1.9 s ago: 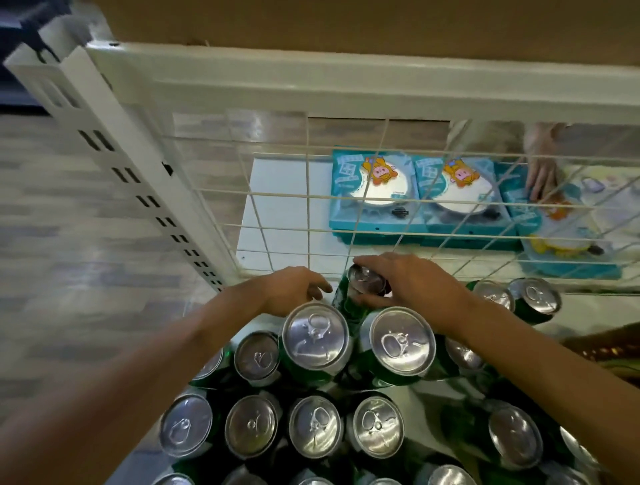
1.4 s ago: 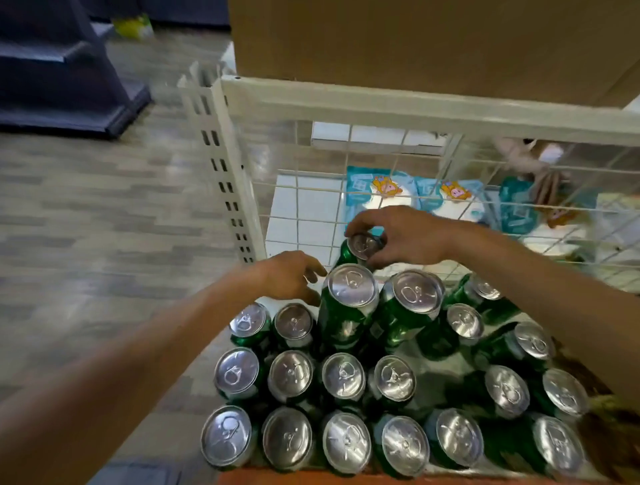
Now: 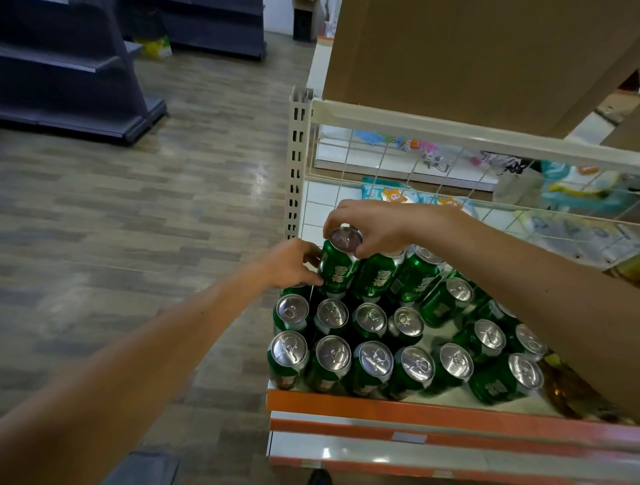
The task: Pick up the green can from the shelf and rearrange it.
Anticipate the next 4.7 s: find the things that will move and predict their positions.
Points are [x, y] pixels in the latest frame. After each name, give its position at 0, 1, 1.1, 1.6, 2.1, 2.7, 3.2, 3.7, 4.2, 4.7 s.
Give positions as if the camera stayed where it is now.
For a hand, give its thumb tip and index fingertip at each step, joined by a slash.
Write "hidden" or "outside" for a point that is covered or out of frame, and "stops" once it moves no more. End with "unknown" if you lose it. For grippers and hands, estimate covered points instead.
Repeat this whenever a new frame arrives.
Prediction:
green beer can: hidden [432, 276] [432, 276] [433, 258] [379, 182] [287, 246] [296, 254] [298, 254] [300, 249] [300, 249]
left hand: [321, 283]/[324, 260] [437, 246]/[425, 235] [436, 249]/[424, 239] [419, 241]/[408, 234] [340, 202]/[333, 188] [274, 263]/[270, 252] [286, 276]/[282, 266] [287, 279]/[285, 264] [270, 242]/[278, 225] [481, 222]/[468, 210]
right hand: [355, 254]/[325, 232] [446, 265]/[438, 241] [438, 272]/[427, 243] [431, 255]/[430, 234] [383, 169]/[385, 150] [285, 240]/[287, 213] [291, 248]/[294, 221] [295, 252]/[294, 222] [324, 218]/[333, 192] [495, 253]/[501, 232]

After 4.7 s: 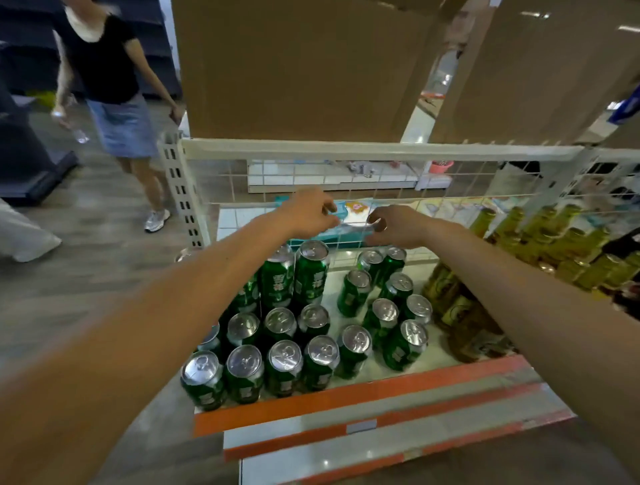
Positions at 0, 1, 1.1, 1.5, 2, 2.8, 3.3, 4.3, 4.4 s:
green beer can: [392, 264] [392, 262] [397, 260] [410, 245] [317, 291] [319, 300] stops
left hand: [340, 218]/[334, 210] [377, 256]/[373, 244] [379, 252]/[374, 240] [371, 249]/[367, 229] [283, 311]/[280, 283] [309, 241]/[305, 226] [367, 239]/[361, 228] [367, 251]/[358, 243] [365, 251]/[358, 242]
right hand: [361, 241]/[368, 223] [398, 264]/[394, 245] [401, 262]/[399, 244] [414, 241]/[415, 219] [326, 289]/[328, 268] [353, 255]/[362, 232] [374, 252]/[379, 244] [371, 258]/[364, 252] [370, 258]/[364, 254]

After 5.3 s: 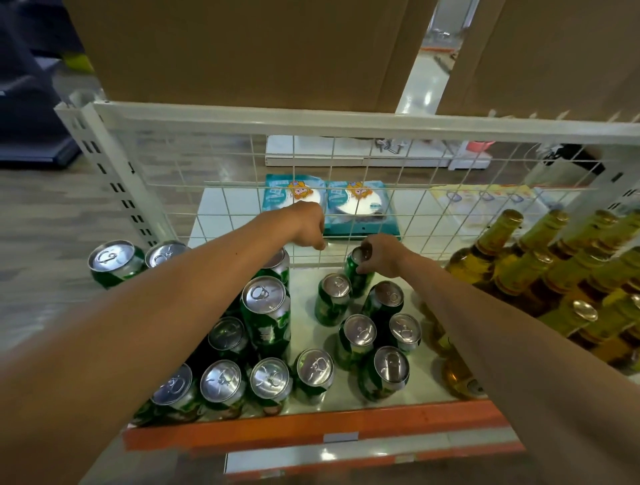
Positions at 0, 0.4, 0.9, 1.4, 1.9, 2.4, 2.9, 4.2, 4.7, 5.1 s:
green beer can: [358, 270] [354, 221] [204, 225] [185, 326] [215, 316] [218, 316] [213, 316] stops
green beer can: [333, 298] [333, 298] [333, 298] [333, 298] [333, 298] [333, 298] [333, 298] [242, 199] [83, 284] [147, 316]
left hand: [326, 243]/[320, 230] [316, 227]/[313, 201] [236, 266]/[211, 204] [209, 353]/[185, 320] [227, 343]/[204, 313] [232, 342]/[198, 307] [253, 200]/[237, 195] [228, 258]/[215, 190] [101, 333]/[70, 301] [156, 341]/[122, 319]
right hand: [355, 270]/[366, 254] [358, 214]/[369, 201] [182, 218]/[205, 182] [216, 250]/[249, 216] [294, 275]/[314, 250] [309, 293]/[329, 267] [345, 290]/[357, 261] [225, 186]/[245, 143] [29, 307]/[71, 244] [159, 254]/[194, 226]

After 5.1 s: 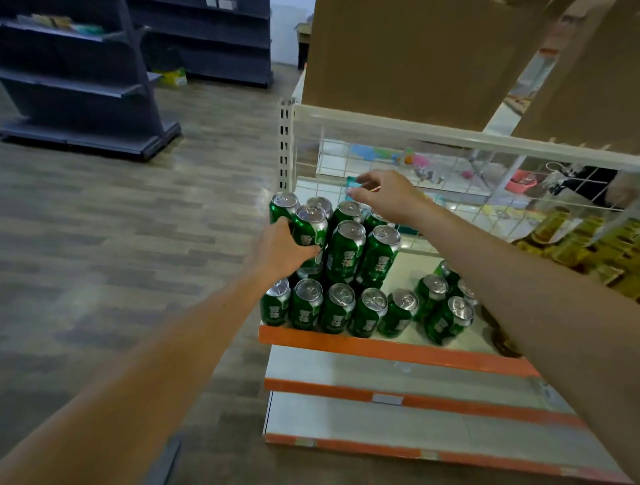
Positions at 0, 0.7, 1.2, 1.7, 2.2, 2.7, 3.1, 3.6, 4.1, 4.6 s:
green beer can: [450, 273] [450, 273] [450, 273] [450, 273] [450, 272] [452, 263] [441, 186] [309, 189] [270, 210] [283, 235]
left hand: [321, 250]/[298, 235] [324, 258]/[302, 242] [325, 257]/[301, 243] [380, 182]/[350, 161] [447, 234]/[433, 213] [439, 224]/[427, 206] [423, 205]/[409, 172] [314, 223]/[299, 198] [283, 236]/[263, 212] [293, 253]/[271, 236]
right hand: [347, 190]/[355, 182] [384, 210]/[391, 208] [393, 222]/[400, 220] [440, 237]/[451, 226] [449, 267]/[461, 261] [455, 259]/[465, 249] [455, 172]/[455, 156] [313, 177]/[308, 157] [256, 208]/[257, 185] [294, 194]/[300, 181]

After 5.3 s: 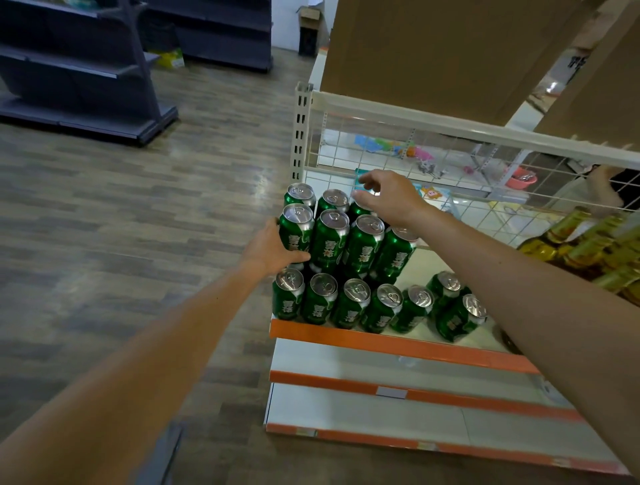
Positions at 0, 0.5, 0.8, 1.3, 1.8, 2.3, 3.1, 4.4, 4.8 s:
green beer can: [478, 292] [478, 292] [478, 292] [476, 292] [515, 265] [417, 236] [287, 255] stops
left hand: [313, 258]/[285, 227] [445, 199]/[423, 172] [476, 270]/[471, 244] [472, 278]/[461, 256] [486, 276]/[477, 250] [432, 273]/[408, 229] [305, 280]/[279, 259] [450, 259]/[439, 234] [441, 285]/[436, 266]
right hand: [352, 192]/[359, 180] [471, 234]/[477, 220] [498, 291]/[495, 266] [483, 295]/[480, 272] [522, 264]/[525, 239] [433, 234]/[418, 201] [339, 247]/[340, 226] [473, 286]/[477, 266] [441, 290]/[449, 274]

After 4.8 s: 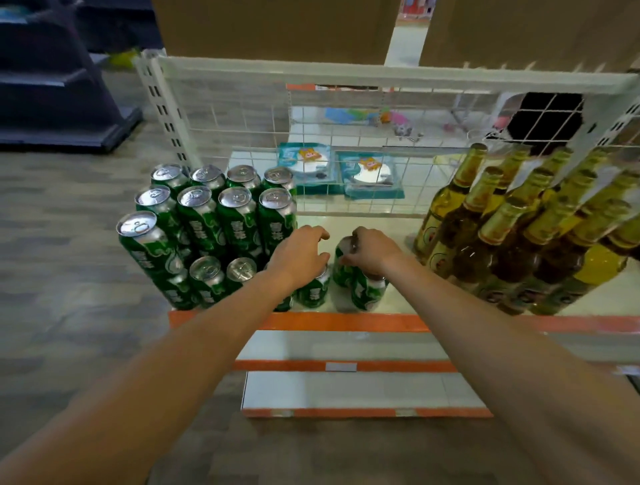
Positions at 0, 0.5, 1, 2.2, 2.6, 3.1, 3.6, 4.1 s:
green beer can: [346, 262] [348, 232] [237, 221] [197, 244] stops
green beer can: [367, 290] [367, 290] [367, 290] [367, 290] [367, 290] [369, 285] [363, 270] [291, 222]
left hand: [328, 252]/[326, 233] [321, 247]/[310, 218] [248, 242]/[232, 203] [205, 246]/[178, 217] [216, 225]/[192, 195] [336, 271]/[337, 245] [345, 279]/[341, 236] [297, 247]/[284, 198]
right hand: [339, 257]/[354, 239] [346, 233]/[355, 206] [223, 230]/[230, 204] [247, 218]/[259, 199] [280, 234]/[295, 212] [362, 276]/[384, 269] [355, 270]/[369, 250] [274, 221]/[282, 197]

